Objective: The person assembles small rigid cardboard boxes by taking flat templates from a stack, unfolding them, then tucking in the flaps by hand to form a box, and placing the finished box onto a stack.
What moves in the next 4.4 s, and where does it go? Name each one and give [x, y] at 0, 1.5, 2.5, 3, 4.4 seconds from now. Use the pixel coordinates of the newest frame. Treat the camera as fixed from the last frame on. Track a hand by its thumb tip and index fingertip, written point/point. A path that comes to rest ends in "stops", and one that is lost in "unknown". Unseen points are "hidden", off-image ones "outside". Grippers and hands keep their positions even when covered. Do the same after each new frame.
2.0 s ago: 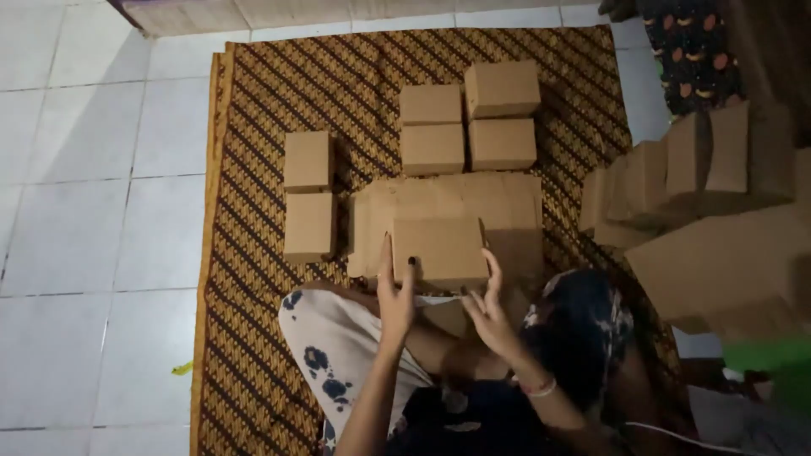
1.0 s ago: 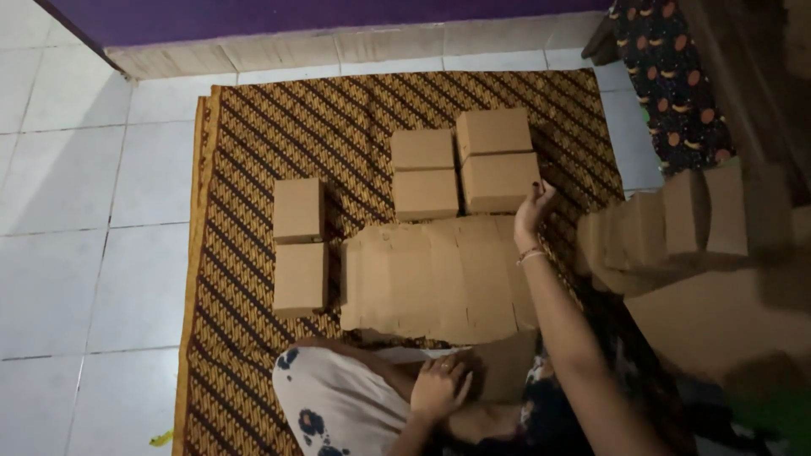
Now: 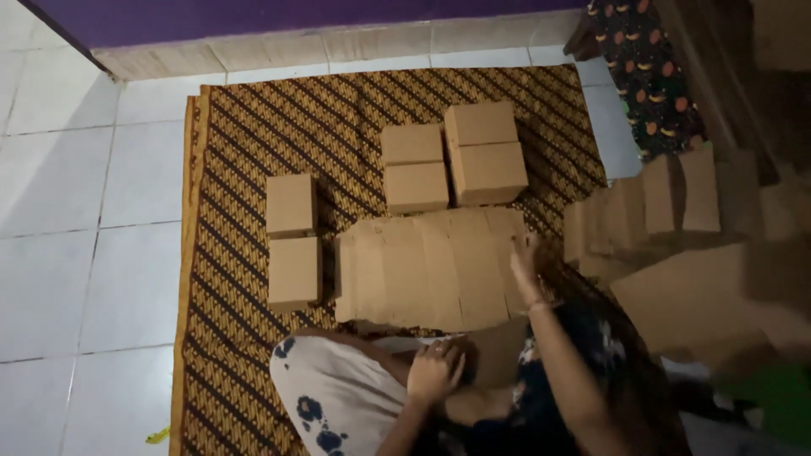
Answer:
flat cardboard box template: [432, 270] [461, 310] [454, 371] [474, 396] outside
left hand: [462, 359]/[459, 341] [465, 363]/[459, 349] [458, 351]/[419, 315] [408, 409]/[421, 370] [453, 383]/[449, 359]
right hand: [514, 237]/[521, 237] [523, 276]/[543, 265] [472, 411]/[452, 377] [542, 356]/[538, 318] [541, 349]/[535, 352]

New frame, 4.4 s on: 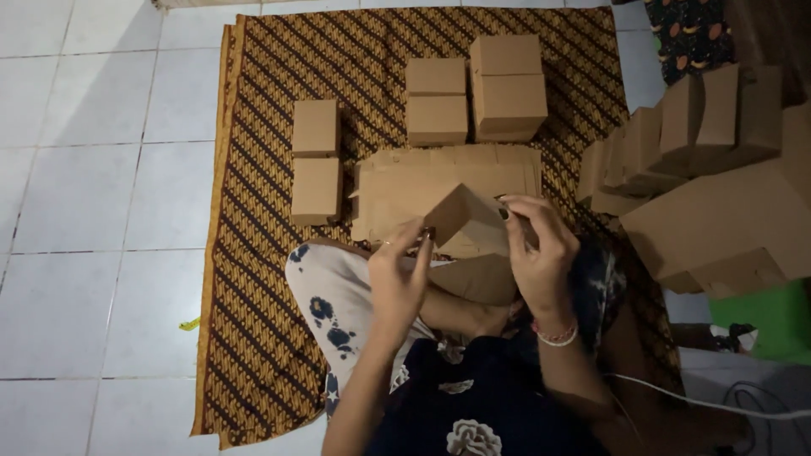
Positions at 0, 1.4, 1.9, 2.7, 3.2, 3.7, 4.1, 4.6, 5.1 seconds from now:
flat cardboard box template: [459, 218] [430, 206] [428, 206] [426, 208] [464, 213] [489, 204] [466, 209] [462, 195] [439, 238]
left hand: [429, 240]/[427, 219] [461, 240]/[456, 215] [459, 238]/[452, 213] [464, 234]/[453, 204] [409, 219]/[426, 220] [430, 230]/[432, 214] [466, 257]/[471, 252] [475, 267]/[475, 248] [476, 249]/[488, 254]
right hand: [508, 206]/[503, 209] [481, 219]/[483, 217] [483, 215]/[486, 220] [468, 227]/[468, 214] [536, 199]/[535, 198] [566, 198]/[571, 193] [530, 219]/[528, 190] [452, 247]/[451, 248] [491, 206]/[493, 210]

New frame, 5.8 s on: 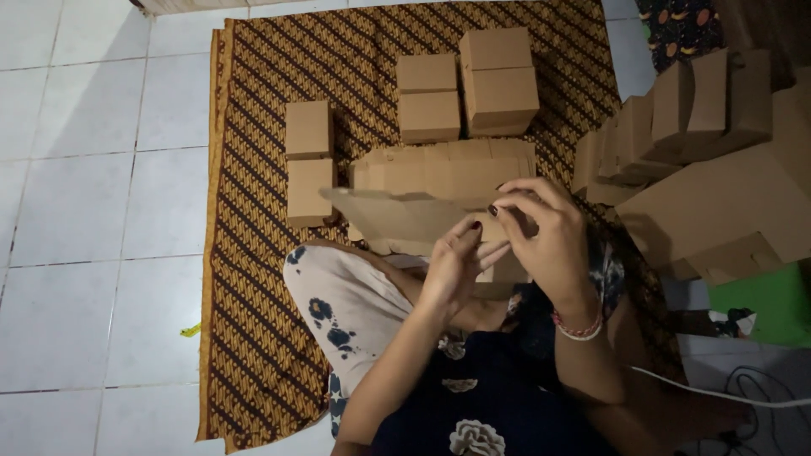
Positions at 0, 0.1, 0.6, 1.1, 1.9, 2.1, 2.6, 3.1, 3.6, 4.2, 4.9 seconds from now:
flat cardboard box template: [424, 219] [425, 218] [418, 216] [417, 211] [422, 219] [422, 216] [423, 218] [425, 227] [466, 241] [471, 244] [462, 216]
left hand: [476, 231]/[482, 218] [475, 228]/[478, 218] [473, 223]/[481, 213] [466, 224]/[476, 217] [470, 234]/[475, 228] [466, 227]/[474, 228] [475, 222]/[496, 229] [491, 243]/[488, 257] [420, 207]/[450, 222] [419, 202]/[444, 219] [454, 218]/[449, 202]
right hand: [498, 205]/[498, 208] [499, 206]/[499, 209] [496, 211]/[494, 210] [489, 216]/[487, 215] [494, 215]/[491, 213] [495, 218]/[494, 216] [481, 237]/[467, 212] [486, 231]/[475, 228] [505, 219]/[499, 215] [507, 220]/[499, 218] [513, 197]/[513, 195]

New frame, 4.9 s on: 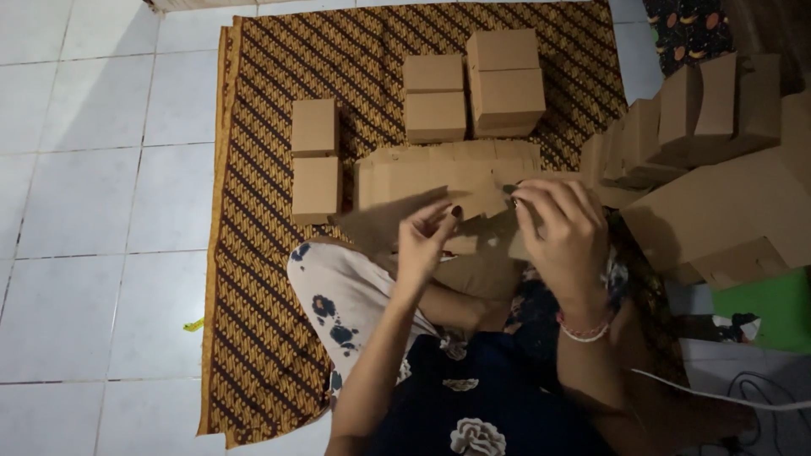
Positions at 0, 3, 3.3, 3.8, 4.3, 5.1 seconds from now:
flat cardboard box template: [466, 215] [445, 223] [439, 224] [429, 214] [424, 220] [436, 220]
left hand: [458, 217]/[453, 201] [474, 223]/[465, 218] [461, 240]/[465, 221] [461, 217]/[445, 209] [453, 248]/[445, 238] [481, 246]/[476, 240]
right hand: [518, 197]/[518, 195] [487, 208]/[487, 206] [481, 208]/[482, 206] [470, 229]/[460, 220] [452, 245]/[442, 234] [469, 218]/[474, 215]

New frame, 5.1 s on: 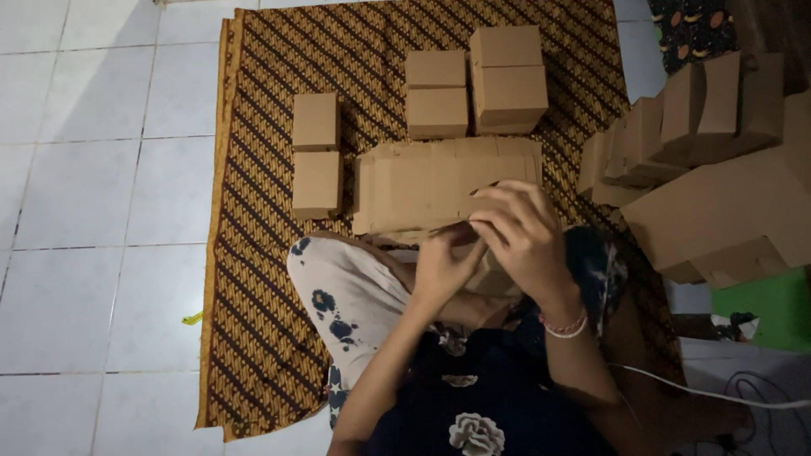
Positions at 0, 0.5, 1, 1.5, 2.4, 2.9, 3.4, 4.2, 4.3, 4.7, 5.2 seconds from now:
flat cardboard box template: [437, 218] [456, 238] [452, 224] [452, 234] [438, 208] [430, 210] [426, 206] [430, 203] [430, 201] [428, 205] [423, 203]
left hand: [482, 244]/[476, 238] [438, 215]/[444, 250] [437, 226]/[435, 255] [427, 232]/[427, 246] [455, 235]/[457, 217] [452, 238]/[451, 213] [452, 230]/[446, 210] [454, 229]/[448, 204] stops

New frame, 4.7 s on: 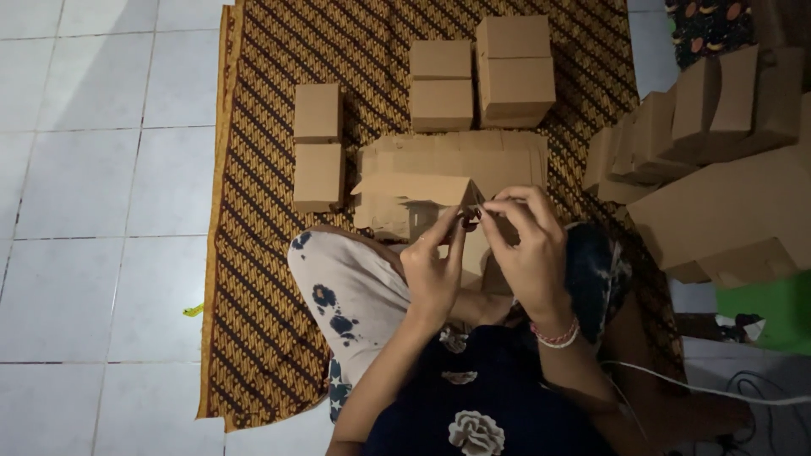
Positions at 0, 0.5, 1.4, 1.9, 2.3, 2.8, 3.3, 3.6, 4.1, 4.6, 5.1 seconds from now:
flat cardboard box template: [435, 200] [429, 199] [427, 203] [429, 206] [431, 204] [438, 207] [459, 204] [471, 209] [487, 211] [425, 192] [425, 192]
left hand: [458, 226]/[452, 200] [463, 230]/[453, 198] [468, 236]/[452, 198] [475, 237]/[459, 200] [477, 238]/[461, 200] [485, 241]/[480, 205] [370, 213]/[422, 211] [396, 202]/[416, 203] [432, 219]/[433, 236] [453, 239]/[451, 236] [458, 238]/[449, 254]
right hand: [484, 210]/[487, 206] [478, 206]/[479, 202] [479, 202]/[479, 200] [481, 203]/[481, 203] [482, 209]/[482, 207] [497, 207]/[497, 211] [542, 190]/[541, 186] [551, 192]/[548, 190] [563, 189]/[570, 184] [516, 205]/[507, 186] [443, 241]/[449, 229]

